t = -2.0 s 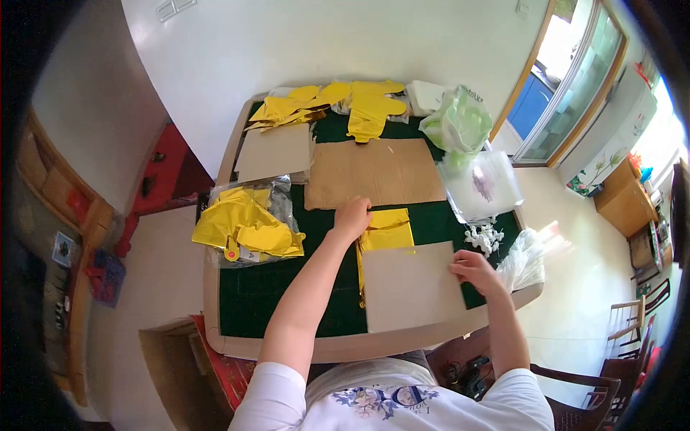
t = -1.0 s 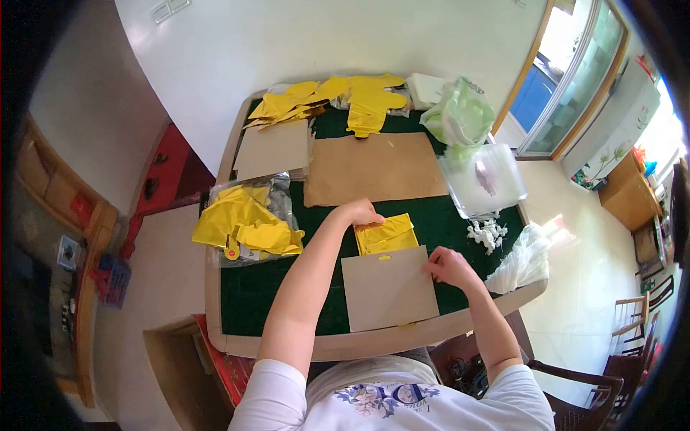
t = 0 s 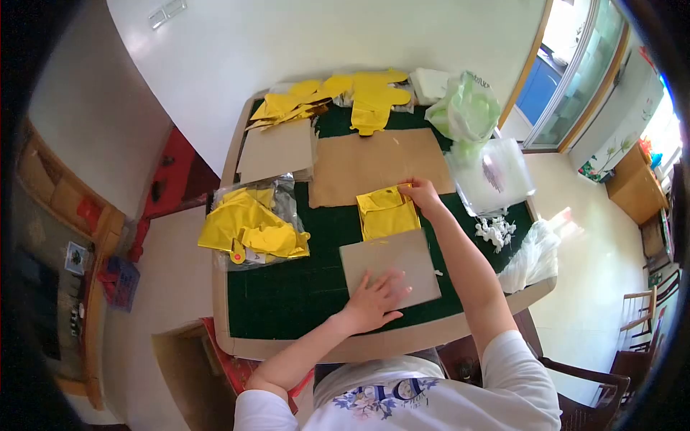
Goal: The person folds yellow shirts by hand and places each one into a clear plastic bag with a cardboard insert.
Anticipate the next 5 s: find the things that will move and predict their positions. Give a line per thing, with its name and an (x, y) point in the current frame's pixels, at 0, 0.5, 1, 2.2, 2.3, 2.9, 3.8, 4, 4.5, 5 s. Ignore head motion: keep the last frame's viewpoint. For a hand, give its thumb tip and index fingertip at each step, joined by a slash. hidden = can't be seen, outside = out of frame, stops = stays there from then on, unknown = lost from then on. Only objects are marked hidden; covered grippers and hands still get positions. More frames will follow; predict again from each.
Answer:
yellow foil shirt: (388, 214) (389, 211) (389, 211) (390, 210) (390, 210) (394, 214) (400, 263) (399, 265) (398, 268) (405, 268)
left hand: (396, 310)/(407, 286) (398, 309)/(410, 290) (398, 305)/(409, 287) (407, 292)/(410, 265) (407, 292)/(410, 264) (407, 288)/(409, 262) (383, 293)/(385, 272) (365, 294)/(367, 270) (366, 288)/(367, 265) (389, 267)/(386, 242)
right hand: (398, 188)/(398, 185) (397, 185)/(397, 183) (387, 189)/(390, 187) (389, 182)/(392, 182) (389, 181)/(392, 181) (408, 193)/(409, 190) (416, 289)/(415, 284) (414, 292)/(413, 287) (409, 301)/(408, 296) (441, 244)/(440, 233)

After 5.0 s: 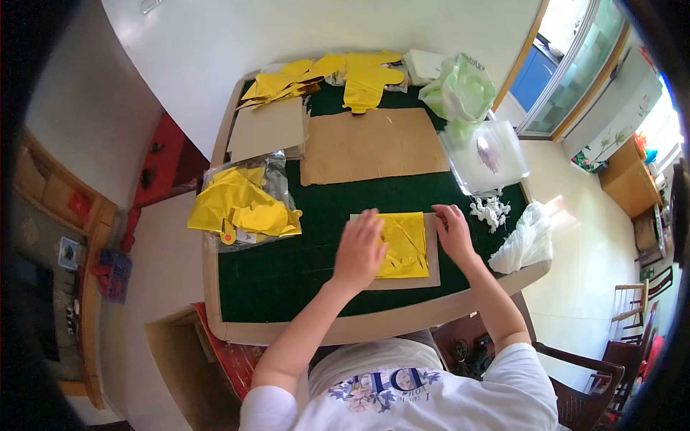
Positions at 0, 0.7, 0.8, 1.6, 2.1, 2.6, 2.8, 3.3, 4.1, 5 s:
grey cardboard insert: (396, 252) (396, 252) (396, 252) (396, 252) (396, 252) (396, 252) (396, 252) (396, 252) (460, 244) (384, 223)
left hand: (383, 244)/(380, 219) (419, 245)/(420, 217) (414, 235)/(411, 207) (377, 248)/(372, 224) (380, 259)/(374, 233) (359, 246)/(356, 226) (356, 246)/(355, 225) (379, 252)/(374, 227) unknown
right hand: (436, 222)/(434, 210) (427, 213)/(430, 211) (429, 211)/(431, 203) (399, 240)/(396, 218) (399, 239)/(396, 216) (377, 260)/(370, 236) (378, 260)/(370, 236) (420, 223)/(415, 206) (494, 209)/(496, 206) (422, 202)/(426, 200)

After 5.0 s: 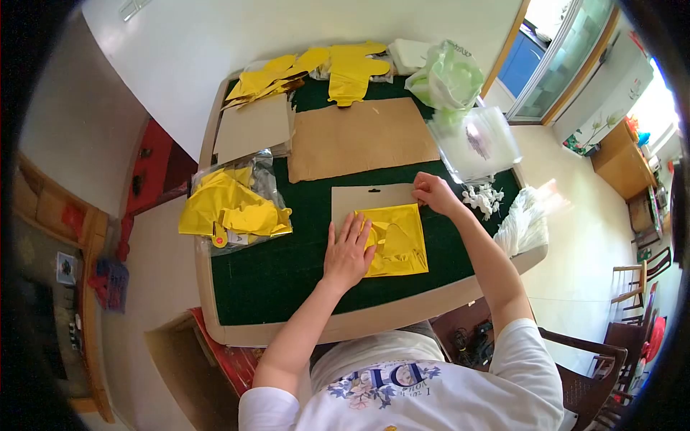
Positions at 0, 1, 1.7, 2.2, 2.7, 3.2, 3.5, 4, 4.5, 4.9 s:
yellow foil shirt: (391, 241) (403, 234) (389, 217) (380, 222) stops
grey cardboard insert: (375, 215) (391, 213) (381, 224) (379, 226) (378, 228) (378, 228) (378, 228) (378, 228) (373, 230) (373, 221)
left hand: (373, 247)/(367, 221) (390, 266)/(404, 247) (395, 249)/(391, 220) (358, 261)/(349, 233) (382, 253)/(378, 225) (390, 229)/(383, 204) (389, 228)/(382, 202) (396, 223)/(391, 197) (334, 231)/(328, 211) (333, 212)/(330, 204)
right hand: (413, 193)/(417, 190) (434, 191)/(438, 187) (423, 200)/(426, 195) (394, 187)/(391, 172) (402, 187)/(400, 178) (426, 247)/(426, 242) (444, 284)/(437, 280) (401, 199)/(396, 191) (390, 207)/(386, 189) (390, 204)/(387, 185)

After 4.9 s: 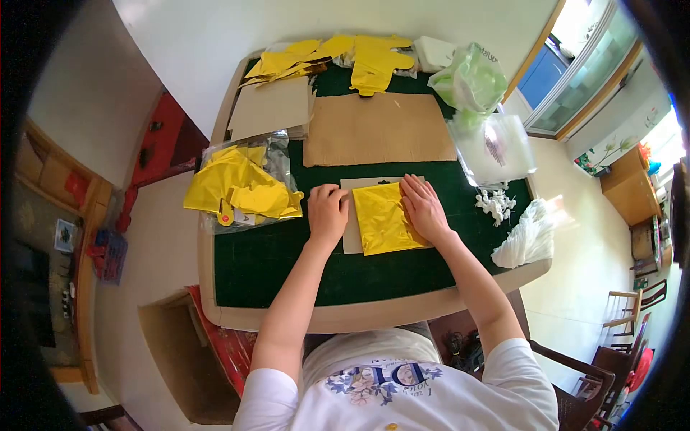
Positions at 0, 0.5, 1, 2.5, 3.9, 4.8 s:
left hand: (346, 201)/(344, 192) (350, 191)/(348, 189) (351, 186)/(346, 185) (379, 214)/(368, 188) (379, 226)/(372, 198) (409, 216)/(404, 189)
right hand: (404, 199)/(403, 180) (386, 210)/(386, 188) (386, 212)/(386, 189) (396, 207)/(397, 185) (428, 257)/(427, 231) (457, 201)/(458, 189)

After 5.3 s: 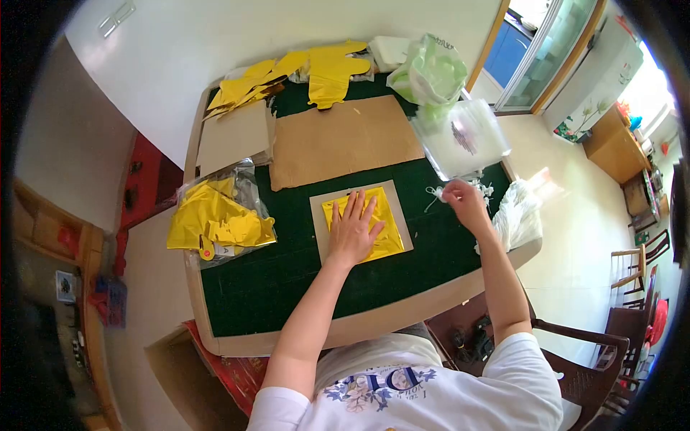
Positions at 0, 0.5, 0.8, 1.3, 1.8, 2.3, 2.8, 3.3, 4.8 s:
right hand: (447, 194)/(447, 191) (423, 203)/(424, 198) (393, 206)/(394, 200) (393, 203)/(387, 196) (418, 235)/(418, 230) (402, 230)/(395, 220) (442, 157)/(444, 152) (450, 156)/(453, 156) (453, 159)/(462, 156)

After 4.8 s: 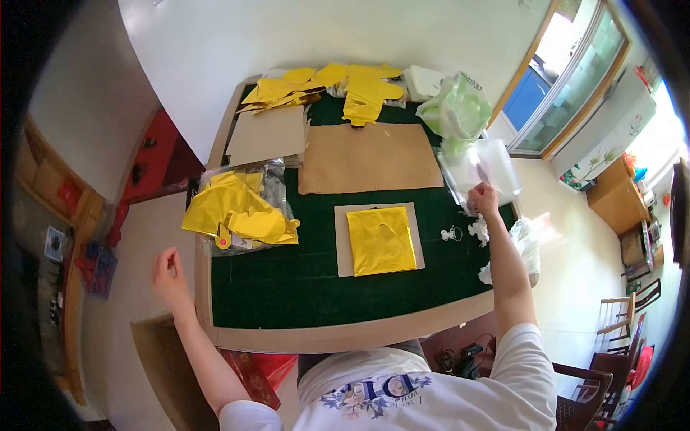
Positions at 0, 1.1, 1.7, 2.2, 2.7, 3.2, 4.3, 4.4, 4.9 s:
yellow foil shirt: (381, 240) (381, 240) (381, 240) (381, 240) (381, 240) (381, 240) (380, 256) (381, 255) (379, 261)
grey cardboard insert: (378, 239) (378, 239) (378, 239) (378, 239) (378, 239) (378, 239) (381, 258) (383, 257) (381, 265)
clear plastic bag: (480, 175) (435, 168) (396, 173) (381, 181) (380, 179) (383, 182) (376, 195) (375, 196) (368, 201)
left hand: (173, 255)/(173, 251) (307, 242)/(307, 237) (353, 277)/(345, 250) (350, 277)/(346, 259) (343, 273)/(341, 260) (351, 203)/(348, 201) (340, 216)/(339, 216) (341, 220)/(339, 220) (333, 232)/(335, 228)
right hand: (468, 192)/(475, 191) (439, 170)/(442, 168) (409, 193)/(411, 191) (395, 202)/(396, 198) (395, 200)/(395, 198) (420, 217)/(423, 213) (420, 253)/(422, 255) stops

